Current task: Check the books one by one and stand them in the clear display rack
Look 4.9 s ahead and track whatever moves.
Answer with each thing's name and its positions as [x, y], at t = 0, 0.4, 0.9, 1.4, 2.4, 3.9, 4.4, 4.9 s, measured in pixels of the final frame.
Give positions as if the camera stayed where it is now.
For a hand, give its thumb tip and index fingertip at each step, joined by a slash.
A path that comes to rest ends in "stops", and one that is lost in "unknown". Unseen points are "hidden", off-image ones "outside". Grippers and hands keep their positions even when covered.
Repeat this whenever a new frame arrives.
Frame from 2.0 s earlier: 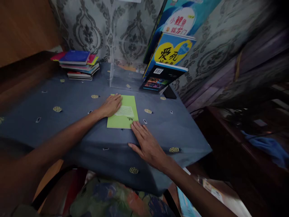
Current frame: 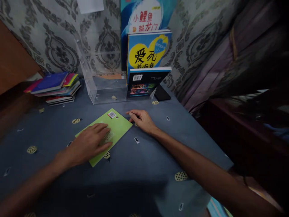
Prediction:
green paperback with illustrated girl on the cover: [104, 134] [105, 130] [104, 131] [104, 132] [105, 131] [101, 119] [100, 120] [102, 125]
left hand: [108, 141]/[109, 130] [124, 131]/[119, 132] [124, 129]/[119, 133] [123, 129]/[119, 133] [93, 152]/[109, 137] [102, 135]/[106, 131] [94, 116]/[95, 111] [95, 122]/[97, 115]
right hand: [129, 113]/[125, 114] [132, 113]/[129, 118] [133, 111]/[131, 118] [136, 109]/[131, 113] [126, 117]/[124, 119] [116, 124]/[110, 125] [114, 127]/[108, 126] [112, 149]/[109, 131]

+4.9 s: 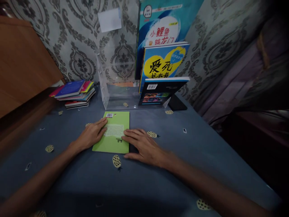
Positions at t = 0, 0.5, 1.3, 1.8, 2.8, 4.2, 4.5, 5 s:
green paperback with illustrated girl on the cover: [113, 131] [115, 137] stops
left hand: [107, 128]/[108, 120] [109, 128]/[110, 120] [126, 123]/[131, 118] [129, 125]/[134, 120] [123, 146]/[135, 143] [107, 121]/[112, 116] stops
right hand: [123, 158]/[120, 139] [128, 148]/[125, 134] [129, 147]/[126, 132] [128, 147]/[126, 132] [135, 135]/[129, 127] [132, 139]/[126, 133] [112, 143]/[108, 133] [99, 168]/[95, 151]

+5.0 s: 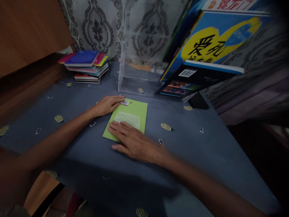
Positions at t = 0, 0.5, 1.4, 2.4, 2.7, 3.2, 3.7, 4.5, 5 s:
green paperback with illustrated girl on the cover: [127, 121] [127, 121] [123, 147] [133, 119] [158, 108] [178, 100] [138, 131] [142, 127] [142, 127]
left hand: [120, 103]/[126, 99] [121, 103]/[126, 99] [115, 122]/[122, 117] [125, 130]/[128, 124] [150, 118]/[160, 107] [166, 95]/[163, 93] [151, 111]/[149, 108] [162, 142]/[157, 136] [163, 141]/[157, 137]
right hand: [111, 148]/[106, 130] [134, 112]/[132, 101] [136, 193]/[125, 168] [167, 111]/[150, 112] [194, 94]/[170, 90] [196, 111]/[184, 102] [176, 115]/[174, 113] [167, 116]/[166, 117] [168, 116]/[167, 117]

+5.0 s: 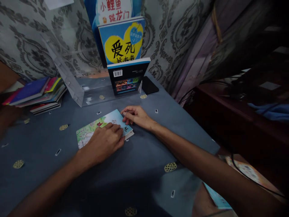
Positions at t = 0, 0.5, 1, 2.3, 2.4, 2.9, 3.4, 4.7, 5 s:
green paperback with illustrated girl on the cover: [104, 133] [104, 132] [101, 128] [97, 126] [97, 126] [98, 127] [98, 128] [99, 128] [105, 120]
left hand: [123, 137]/[120, 135] [123, 139]/[123, 131] [117, 113]/[113, 111] [105, 145]/[110, 139] [106, 146]/[109, 139] [103, 118]/[105, 114] [89, 115]/[90, 111] [91, 114]/[95, 116] [92, 110]/[97, 107]
right hand: [122, 114]/[121, 115] [121, 114]/[121, 114] [123, 110]/[122, 110] [117, 123]/[111, 123] [117, 123]/[111, 124] [116, 125]/[110, 125] [113, 129]/[108, 125] [117, 125]/[112, 120] [115, 118]/[116, 116]

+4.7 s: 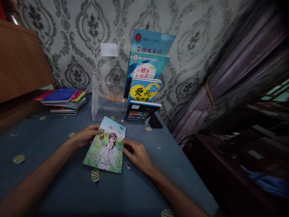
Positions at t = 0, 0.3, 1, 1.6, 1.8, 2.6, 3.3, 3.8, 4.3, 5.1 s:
green paperback with illustrated girl on the cover: [107, 145] [116, 140] [133, 125] [149, 100] [148, 101] [141, 110] stops
left hand: [107, 131]/[107, 133] [112, 129]/[112, 126] [125, 122]/[127, 117] [133, 103]/[134, 101] [132, 104]/[134, 102] [130, 111]/[129, 106] [127, 110]/[128, 109] [128, 109]/[127, 107] [129, 107]/[128, 105] [128, 107]/[128, 105]
right hand: [122, 148]/[119, 142] [125, 141]/[124, 139] [138, 129]/[138, 130] [153, 104]/[153, 103] [152, 105]/[152, 105] [150, 113]/[151, 110] [150, 113]/[148, 112] [150, 112]/[148, 110] [150, 112]/[148, 108] [149, 110]/[150, 102]

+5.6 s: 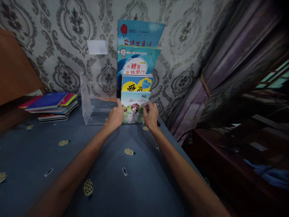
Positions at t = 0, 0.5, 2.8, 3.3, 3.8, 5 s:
thin dark blue book: [47, 101] [47, 101] [47, 101] [47, 101] [47, 101] [50, 108]
right hand: [144, 108]/[144, 101] [146, 105]/[145, 101] [108, 134]/[109, 139] [84, 137]/[73, 143] [78, 156]/[76, 159] [85, 151]/[84, 151]

